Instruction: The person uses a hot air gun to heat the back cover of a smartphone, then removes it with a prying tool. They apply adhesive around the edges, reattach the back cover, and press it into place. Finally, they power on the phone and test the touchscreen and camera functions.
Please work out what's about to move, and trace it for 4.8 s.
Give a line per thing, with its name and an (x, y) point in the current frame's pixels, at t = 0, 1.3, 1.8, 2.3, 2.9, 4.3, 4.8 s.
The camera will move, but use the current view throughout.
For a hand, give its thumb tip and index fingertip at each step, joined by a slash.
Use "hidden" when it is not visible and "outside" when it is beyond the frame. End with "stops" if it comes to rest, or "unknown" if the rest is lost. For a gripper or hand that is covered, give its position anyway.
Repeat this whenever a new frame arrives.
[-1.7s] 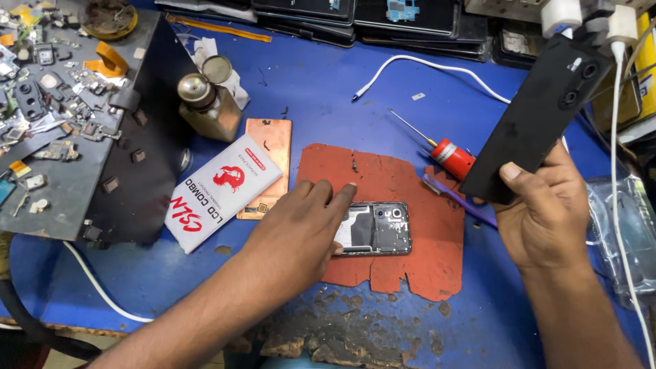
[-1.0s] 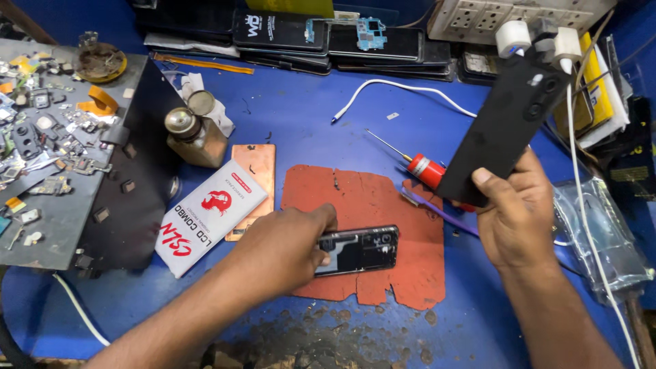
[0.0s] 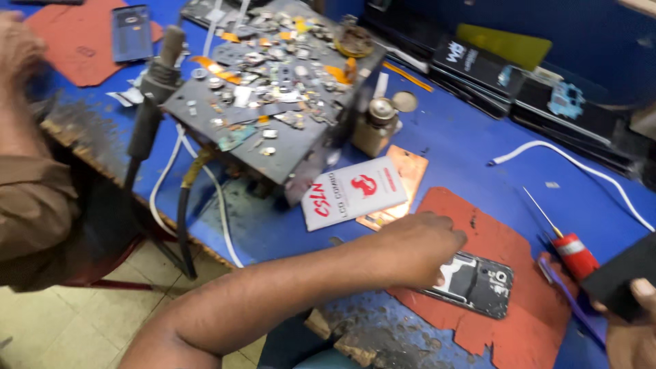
black phone back cover: (627, 279) (526, 338) (525, 323) (476, 341) (551, 258) (480, 251) (475, 222)
smartphone body with exposed internals: (461, 281) (544, 284) stops
black and white glue tube: hidden hidden hidden hidden (545, 221) (542, 275) (584, 272)
small black glue cap: hidden hidden hidden hidden (516, 174) hidden (515, 237)
right hand: (629, 283)/(618, 276) (550, 365)/(546, 327) (550, 355)/(546, 328) (524, 346)/(510, 341) (578, 276)/(564, 254) (543, 282)/(555, 270) (583, 276)/(589, 261)

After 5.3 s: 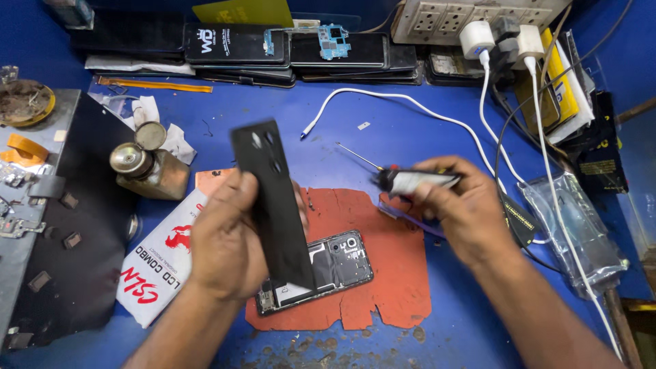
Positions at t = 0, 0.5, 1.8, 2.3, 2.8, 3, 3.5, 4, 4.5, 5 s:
black phone back cover: (273, 203) (286, 195) (363, 241) (362, 239) (363, 239) (364, 240) (366, 242) (353, 227) (332, 210) (308, 192)
black and white glue tube: (418, 182) (415, 181) (395, 236) (400, 229) (409, 224) (406, 230) (419, 213) stops
left hand: (249, 174)/(278, 174) (222, 156)/(285, 138) (327, 246)/(357, 174) (327, 251)/(357, 177) (332, 253)/(359, 181) (330, 254)/(358, 182) (331, 256)/(358, 183) (315, 243)/(342, 166) (288, 224)/(314, 144) (258, 209)/(285, 128)
right hand: (416, 191)/(416, 173) (428, 185)/(421, 169) (390, 243)/(406, 220) (394, 239)/(412, 215) (402, 231)/(422, 209) (402, 232)/(423, 211) (413, 219)/(434, 199) (410, 219)/(431, 199) stops

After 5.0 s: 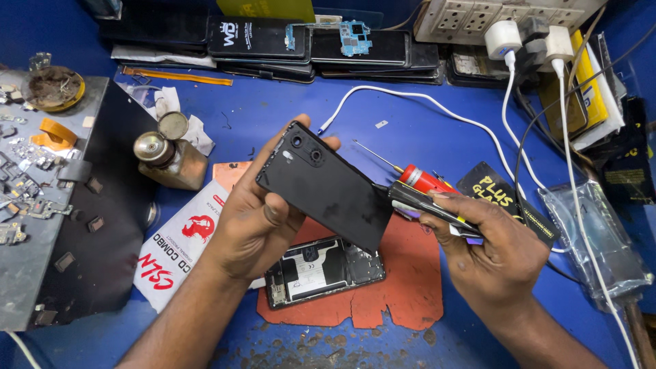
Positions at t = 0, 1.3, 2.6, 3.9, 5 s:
black phone back cover: (325, 187) (289, 161) (288, 161) (347, 204) (332, 198)
black and white glue tube: (435, 211) (421, 221) (416, 243) (408, 252) (405, 262)
left hand: (275, 201)/(303, 123) (228, 185)/(253, 97) (226, 181)/(249, 95) (302, 220)/(328, 135) (273, 216)/(317, 129)
right hand: (425, 218)/(446, 202) (420, 228)/(432, 208) (411, 249)/(426, 227) (403, 255)/(416, 233) (404, 265)/(416, 244)

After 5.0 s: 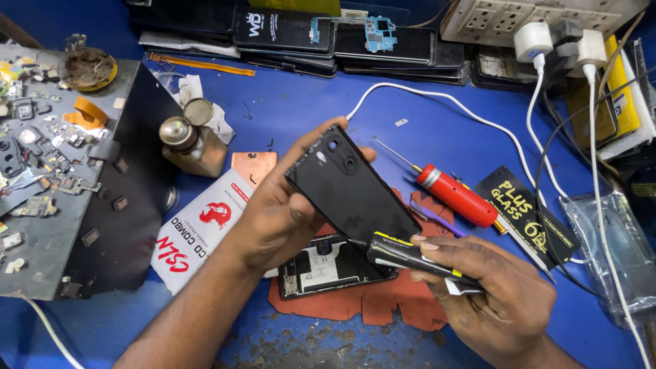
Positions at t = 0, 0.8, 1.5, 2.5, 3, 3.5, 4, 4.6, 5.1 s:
black phone back cover: (354, 193) (302, 164) (306, 166) (291, 170) (317, 205) (338, 311) (345, 287) (352, 263) (342, 263)
black and white glue tube: (422, 262) (418, 258) (450, 221) (412, 189) stops
left hand: (297, 206)/(340, 123) (240, 171)/(278, 85) (244, 172)/(282, 89) (223, 125)/(282, 108) (292, 143)/(337, 158) (405, 287)/(379, 268) (399, 362)/(382, 288) (257, 249)/(254, 238) (278, 297)/(275, 275)
right hand: (420, 266)/(433, 245) (415, 260)/(430, 240) (444, 226)/(466, 208) (430, 207)/(421, 180) (450, 192)/(458, 166) (426, 253)/(411, 258) (414, 347)/(404, 299) (405, 289)/(383, 245) (402, 292)/(381, 248)

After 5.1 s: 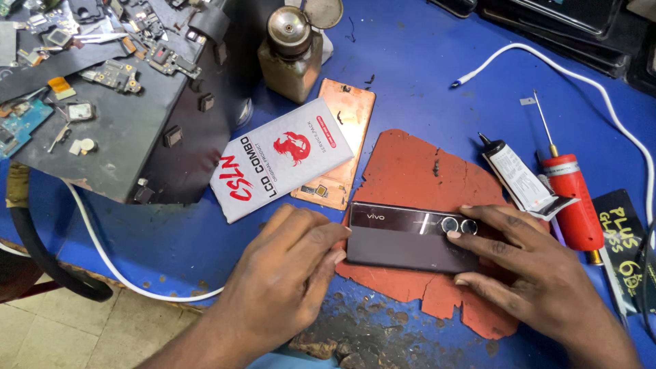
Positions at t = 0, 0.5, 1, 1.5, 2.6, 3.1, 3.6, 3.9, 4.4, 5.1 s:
black phone back cover: (412, 238) (410, 238) (407, 237) (413, 238) (422, 241) (429, 242) stops
smartphone body with exposed internals: (412, 241) (410, 240) (410, 238) (419, 239) (429, 241) (435, 242) stops
left hand: (336, 256)/(342, 232) (343, 263)/(354, 227) (357, 264)/(357, 227) (394, 268)/(395, 215) (407, 276)/(412, 214) (420, 278)/(420, 217) (419, 277)/(418, 226) (423, 276)/(420, 223) (426, 277)/(425, 216) (426, 279)/(425, 217)
right hand: (459, 285)/(453, 233) (459, 285)/(452, 234) (456, 285)/(448, 243) (451, 283)/(444, 257) (461, 282)/(477, 260) (457, 287)/(484, 275) (453, 281)/(463, 232) (452, 283)/(459, 219) (446, 285)/(451, 234) (450, 277)/(448, 233)

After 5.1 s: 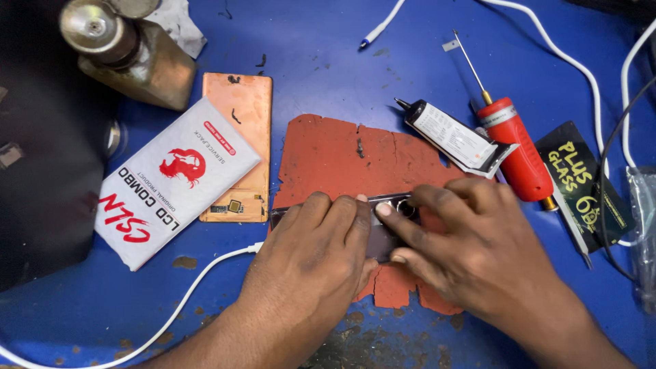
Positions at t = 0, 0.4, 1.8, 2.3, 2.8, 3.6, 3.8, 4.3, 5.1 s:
black phone back cover: (374, 232) (375, 230) (377, 228) (344, 233) (344, 233) (344, 233) (344, 233) (344, 233) (340, 216)
smartphone body with exposed internals: (374, 235) (375, 233) (377, 232) (344, 237) (344, 237) (344, 237) (344, 237) (344, 237) (340, 220)
black and white glue tube: (456, 138) (456, 138) (443, 129) (475, 142) (413, 197) (411, 195) (413, 194) (433, 145) (438, 133)
small black glue cap: hidden hidden hidden hidden (339, 178) (346, 180) (350, 182) (390, 99) (398, 82)
left hand: (375, 274)/(361, 206) (376, 276)/(361, 206) (369, 275)/(357, 210) (317, 182)/(337, 168) (340, 184)/(329, 168) (344, 184)/(329, 173) (342, 183)/(331, 175) (351, 187)/(335, 134) (312, 237)/(304, 159)
right hand: (403, 263)/(390, 218) (431, 248)/(412, 213) (443, 167)/(455, 121) (444, 159)/(468, 107) (395, 218)/(404, 168) (391, 218)/(399, 165) (393, 214)/(403, 164) (416, 165)/(432, 121) (382, 211)/(381, 159)

